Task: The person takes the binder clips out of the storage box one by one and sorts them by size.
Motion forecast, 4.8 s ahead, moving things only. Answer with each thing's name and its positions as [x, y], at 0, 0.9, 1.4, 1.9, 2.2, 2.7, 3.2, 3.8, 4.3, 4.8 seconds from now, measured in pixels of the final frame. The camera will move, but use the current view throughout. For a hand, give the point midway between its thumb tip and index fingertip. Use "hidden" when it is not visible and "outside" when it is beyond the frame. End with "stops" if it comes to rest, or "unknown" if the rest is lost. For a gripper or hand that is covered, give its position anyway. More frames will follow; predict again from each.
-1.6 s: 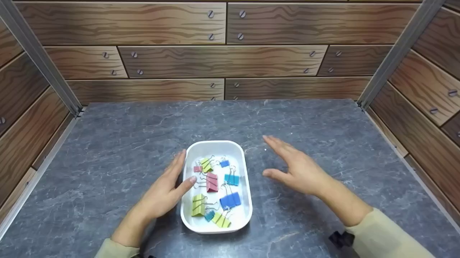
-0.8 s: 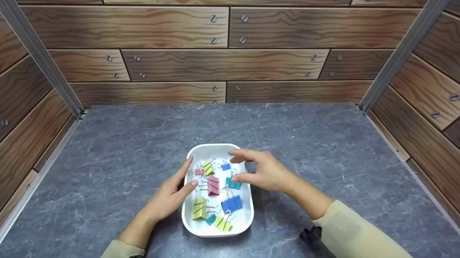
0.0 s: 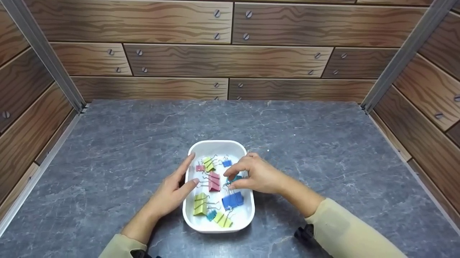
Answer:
large blue binder clip: [233, 201] [232, 201] [232, 201] [227, 190] [231, 178] [261, 155] [266, 155] [262, 151] stops
right hand: [234, 184] [235, 187] [235, 187] [233, 179] [240, 165] [270, 142] [274, 143] [269, 140] stops

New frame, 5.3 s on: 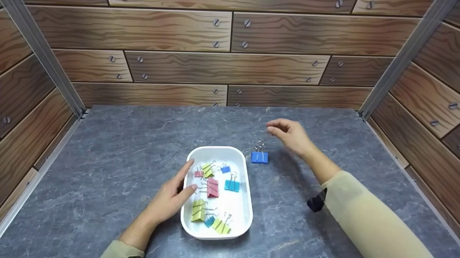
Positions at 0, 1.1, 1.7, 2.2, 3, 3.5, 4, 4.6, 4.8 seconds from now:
large pink binder clip: [213, 188] [213, 188] [213, 188] [213, 188] [215, 192] [214, 192] [213, 183] [231, 159] [250, 147]
right hand: [272, 131] [213, 166] [208, 179] [209, 182] [210, 186] [211, 186] [213, 175] [236, 150] [256, 136]

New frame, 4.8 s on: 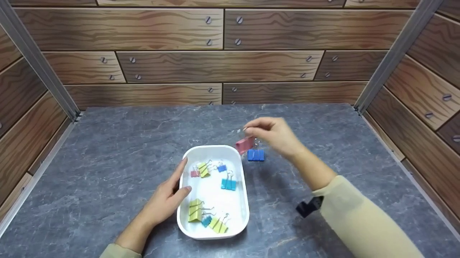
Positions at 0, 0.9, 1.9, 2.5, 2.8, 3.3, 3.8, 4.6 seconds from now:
large pink binder clip: [245, 145] [277, 145] [279, 153] stops
right hand: [251, 134] [285, 134] [285, 142] [286, 144] [286, 143] [291, 137] [270, 136] [220, 178]

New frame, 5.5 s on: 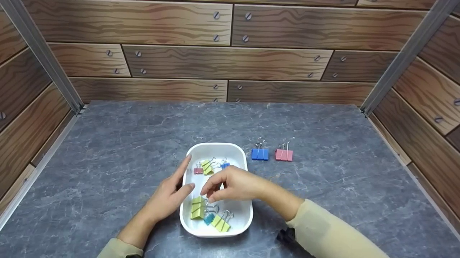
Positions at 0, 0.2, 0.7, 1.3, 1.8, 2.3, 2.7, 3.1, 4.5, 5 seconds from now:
large yellow binder clip: [198, 208] [198, 208] [198, 208] [198, 208] [202, 207] [206, 208] [211, 204] [215, 194] [303, 147] [304, 153]
right hand: [213, 200] [213, 202] [214, 206] [215, 208] [216, 205] [215, 201] [214, 196] [215, 185] [305, 137] [307, 142]

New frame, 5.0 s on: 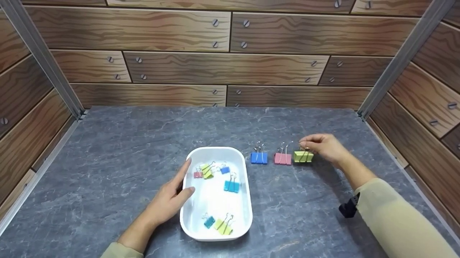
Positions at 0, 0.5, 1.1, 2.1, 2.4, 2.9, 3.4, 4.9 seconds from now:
right hand: [305, 146] [306, 149] [307, 149] [309, 148] [312, 146] [310, 136] [277, 146] [233, 209]

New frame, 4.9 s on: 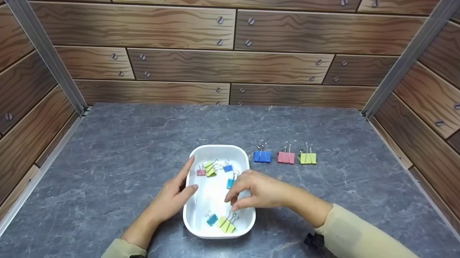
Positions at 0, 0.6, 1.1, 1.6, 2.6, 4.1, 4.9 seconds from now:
medium yellow binder clip: [226, 225] [226, 225] [226, 225] [226, 225] [230, 224] [245, 183] [269, 169]
right hand: [236, 207] [235, 214] [235, 217] [237, 219] [237, 215] [251, 171] [275, 159]

